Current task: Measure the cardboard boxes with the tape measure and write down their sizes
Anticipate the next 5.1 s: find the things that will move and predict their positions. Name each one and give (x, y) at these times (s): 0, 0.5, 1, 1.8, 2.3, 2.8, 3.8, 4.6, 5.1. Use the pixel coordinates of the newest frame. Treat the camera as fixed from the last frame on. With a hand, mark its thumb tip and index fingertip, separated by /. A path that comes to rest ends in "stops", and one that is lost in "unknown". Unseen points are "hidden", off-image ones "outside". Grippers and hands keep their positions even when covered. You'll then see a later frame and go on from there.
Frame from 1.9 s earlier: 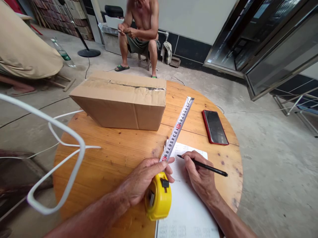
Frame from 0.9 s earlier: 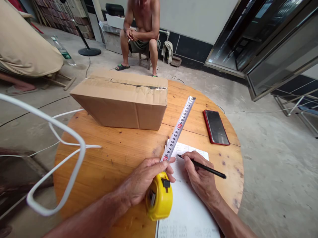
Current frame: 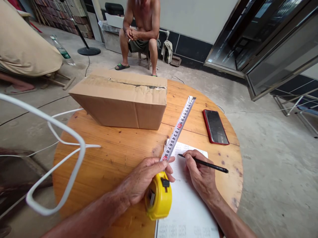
black pen: (204, 163) (201, 163) (201, 164) (204, 163) (208, 161) (208, 161) (206, 162) (189, 171) (192, 174)
right hand: (187, 156)/(184, 159) (186, 156)/(182, 158) (186, 157)/(183, 160) (187, 156)/(184, 159) (190, 153)/(188, 157) (190, 153)/(188, 158) (188, 154)/(186, 159) (197, 159)/(184, 151) (184, 200)/(181, 181)

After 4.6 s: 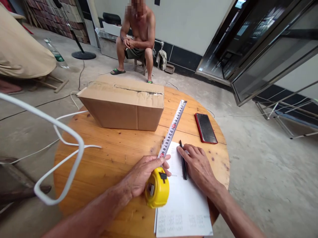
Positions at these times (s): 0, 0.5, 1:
right hand: (190, 156)/(179, 149) (179, 192)/(177, 176) (191, 180)/(188, 166)

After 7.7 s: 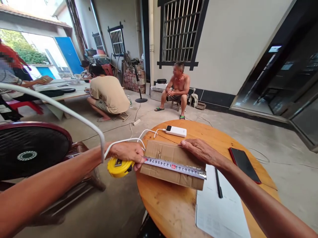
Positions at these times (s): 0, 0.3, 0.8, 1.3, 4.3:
yellow tape measure: (120, 167) (122, 164) (120, 167) hidden (161, 230)
brown cardboard box: (173, 165) (174, 165) (173, 166) (173, 167) (168, 143)
right hand: (183, 142)/(185, 154) (179, 150)/(178, 150) (179, 155)/(177, 148) (179, 159)/(178, 154) (234, 189)/(225, 185)

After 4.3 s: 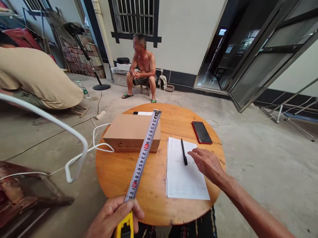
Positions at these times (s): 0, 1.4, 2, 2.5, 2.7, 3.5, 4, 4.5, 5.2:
yellow tape measure: (125, 227) (177, 163) (178, 169) (177, 167) stops
black pen: (184, 152) (199, 142) (199, 150) (203, 146) (200, 148) (197, 150) stops
left hand: (139, 198)/(143, 216) (179, 145)/(179, 152) (180, 150)/(181, 156) stops
right hand: (195, 155)/(188, 154) (197, 142)/(193, 139) (196, 151)/(194, 148) (192, 143)/(190, 147) (190, 145)/(189, 150) (187, 147)/(186, 150) stops

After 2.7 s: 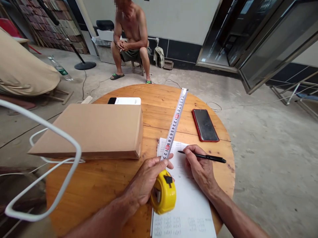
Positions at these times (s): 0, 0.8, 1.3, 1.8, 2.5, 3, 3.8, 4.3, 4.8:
black pen: (202, 156) (197, 158) (196, 158) (196, 158) (198, 158) (197, 158) (204, 156) (201, 157) (200, 157)

